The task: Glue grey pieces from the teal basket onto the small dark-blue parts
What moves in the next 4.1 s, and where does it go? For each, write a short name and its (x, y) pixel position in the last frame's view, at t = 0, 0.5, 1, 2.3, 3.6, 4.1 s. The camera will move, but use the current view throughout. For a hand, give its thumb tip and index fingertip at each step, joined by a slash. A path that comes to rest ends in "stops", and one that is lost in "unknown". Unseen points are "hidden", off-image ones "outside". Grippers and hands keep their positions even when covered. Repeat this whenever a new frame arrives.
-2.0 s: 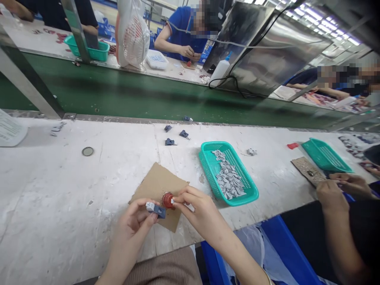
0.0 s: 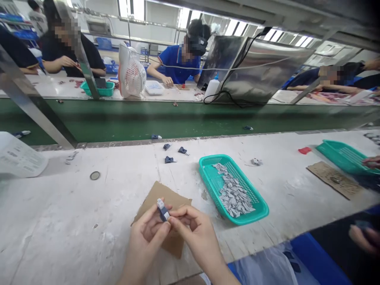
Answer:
small dark-blue part: (163, 210) (114, 144) (123, 131) (91, 140) stops
small dark-blue part: (156, 137) (156, 137) (156, 137) (140, 228) (158, 231) (168, 224)
small grey piece: hidden hidden hidden (182, 213) (171, 221) (177, 221)
left hand: (167, 216)/(165, 201) (121, 146)/(115, 142) (129, 133)/(126, 128) (142, 226)/(143, 218) (163, 231)/(160, 226) (172, 226)/(171, 218)
right hand: (167, 218)/(168, 219) (231, 177)/(223, 174) (207, 168)/(204, 171) (184, 215)/(180, 213) (175, 220)/(172, 227) (177, 222)/(177, 221)

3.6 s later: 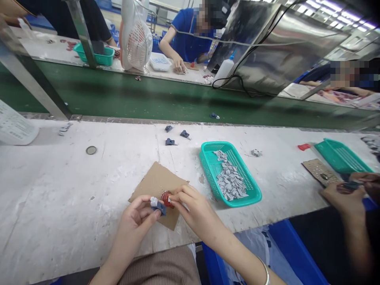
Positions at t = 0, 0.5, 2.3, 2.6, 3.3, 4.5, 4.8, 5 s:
small dark-blue part: (159, 207) (171, 200) (135, 110) (153, 99) (91, 105) stops
small dark-blue part: (215, 116) (215, 116) (215, 116) (215, 116) (203, 99) (152, 192) (152, 193) (154, 196)
small grey piece: (169, 199) (177, 199) hidden hidden hidden hidden hidden hidden
small grey piece: hidden hidden (223, 176) (225, 202) hidden (170, 197) stops
left hand: (161, 207)/(159, 202) (172, 203)/(170, 196) (130, 121)/(125, 116) (140, 110)/(139, 108) (179, 111)/(176, 110) (155, 196)/(151, 189) (156, 198)/(153, 193) (156, 200)/(155, 196)
right hand: (174, 198)/(170, 204) (178, 200)/(176, 199) (226, 176)/(225, 178) (228, 201)/(235, 211) unknown

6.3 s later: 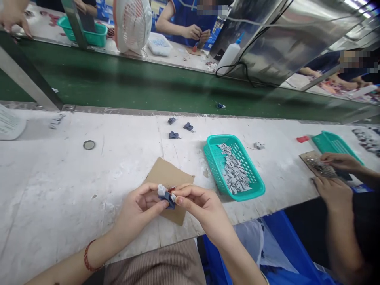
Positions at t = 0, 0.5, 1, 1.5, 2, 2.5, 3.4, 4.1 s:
small dark-blue part: (167, 197) (165, 198) (164, 193) (132, 124) (137, 97) (113, 98) stops
small dark-blue part: (221, 105) (221, 105) (221, 105) (221, 105) (221, 105) (218, 98) (175, 165) (160, 192)
small grey piece: (173, 197) (171, 202) (165, 199) hidden hidden hidden hidden hidden
small grey piece: hidden hidden hidden hidden (245, 168) (231, 179) (204, 200) (180, 195)
left hand: (168, 200)/(166, 194) (168, 203)/(169, 198) (170, 200)/(168, 184) (136, 127)/(130, 118) (138, 101)/(137, 97) (200, 109)/(201, 101) (164, 161)/(157, 159) (164, 194)/(165, 189)
right hand: (175, 198)/(174, 196) (171, 203)/(171, 202) (169, 202)/(167, 200) (234, 162)/(228, 161) (249, 170)/(243, 173) (217, 201)/(213, 208) (209, 202)/(203, 199) (184, 197)/(178, 193)

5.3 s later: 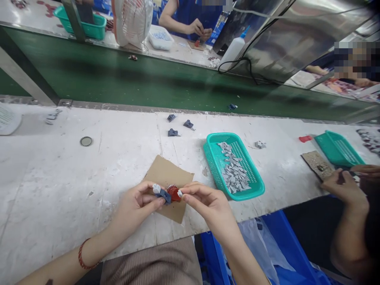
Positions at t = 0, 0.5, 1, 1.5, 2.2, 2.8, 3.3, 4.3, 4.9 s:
small dark-blue part: (163, 194) (161, 195) (162, 198) (165, 198) (158, 139) (172, 86) (64, 93) stops
small dark-blue part: (233, 106) (233, 106) (233, 106) (233, 106) (233, 106) (233, 106) (250, 91) (165, 164) (153, 199)
small grey piece: (180, 193) (167, 197) (168, 201) (170, 203) (144, 145) hidden hidden hidden hidden
small grey piece: hidden hidden hidden hidden hidden hidden (240, 167) (194, 197) (177, 193)
left hand: (166, 198)/(165, 194) (165, 199)/(163, 195) (166, 201)/(168, 197) (168, 202)/(171, 190) (153, 145)/(143, 138) (149, 96)/(144, 93) (199, 107)/(198, 100) (150, 155)/(155, 157) (154, 198)/(152, 193)
right hand: (182, 193)/(180, 193) (169, 199)/(167, 196) (171, 202)/(169, 207) (172, 203)/(174, 203) (234, 168)/(228, 165) (240, 171)/(235, 173) (245, 170)/(239, 167) (197, 199)/(193, 195) (180, 193)/(176, 198)

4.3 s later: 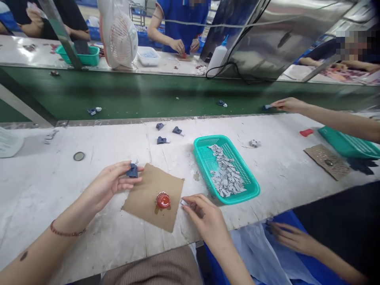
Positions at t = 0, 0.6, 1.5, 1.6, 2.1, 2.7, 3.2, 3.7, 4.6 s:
small dark-blue part: (132, 170) (132, 206) (146, 204) (148, 205) (150, 206) (153, 204) (125, 177) (128, 103) (46, 110)
small dark-blue part: (222, 104) (222, 104) (222, 104) (222, 104) (222, 104) (222, 104) (222, 104) (222, 104) (166, 95)
small grey piece: (183, 203) (161, 199) (165, 199) (163, 203) (157, 207) (159, 209) (127, 183) hidden hidden
small grey piece: hidden hidden hidden hidden hidden hidden hidden (218, 169) (213, 189)
left hand: (133, 163)/(139, 165) (137, 205)/(137, 201) (150, 206)/(151, 198) (152, 207)/(153, 199) (156, 209)/(155, 201) (162, 211)/(161, 193) (134, 179)/(131, 171) (130, 111)/(128, 108) (164, 105)/(161, 104)
right hand: (186, 204)/(182, 201) (163, 199)/(160, 204) (164, 200)/(166, 200) (162, 204)/(165, 203) (158, 210)/(157, 207) (160, 208)/(160, 208) (217, 172)/(211, 169) (223, 172)/(215, 171) (215, 191)/(209, 189)

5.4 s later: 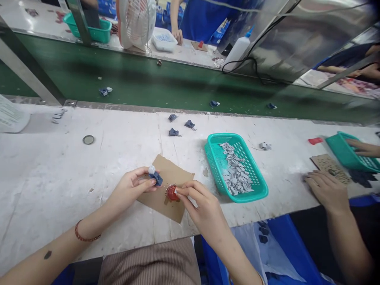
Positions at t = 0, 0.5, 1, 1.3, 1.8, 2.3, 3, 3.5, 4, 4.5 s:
small dark-blue part: (156, 177) (159, 183) (165, 196) (161, 196) (166, 195) (149, 156) (134, 93) (115, 94) stops
small dark-blue part: (215, 103) (215, 103) (215, 103) (215, 103) (215, 103) (215, 103) (215, 103) (191, 84) (167, 150) (155, 174)
small grey piece: (176, 191) (175, 195) (177, 195) (168, 197) (170, 201) (150, 162) hidden hidden hidden hidden
small grey piece: hidden hidden hidden hidden hidden hidden hidden (226, 163) (190, 189) (175, 191)
left hand: (158, 178)/(160, 173) (161, 188)/(162, 180) (168, 202)/(162, 196) (166, 203)/(158, 198) (167, 201)/(169, 188) (160, 160)/(156, 154) (144, 95)/(141, 93) (172, 97)/(172, 97) (160, 146)/(160, 146) (160, 174)/(158, 173)
right hand: (179, 193)/(175, 198) (180, 196)/(174, 197) (177, 196)/(177, 191) (169, 200)/(169, 196) (169, 201)/(172, 198) (231, 163)/(224, 160) (232, 160)/(230, 162) (229, 163)/(223, 162) (194, 189)/(190, 190) (179, 193)/(175, 199)

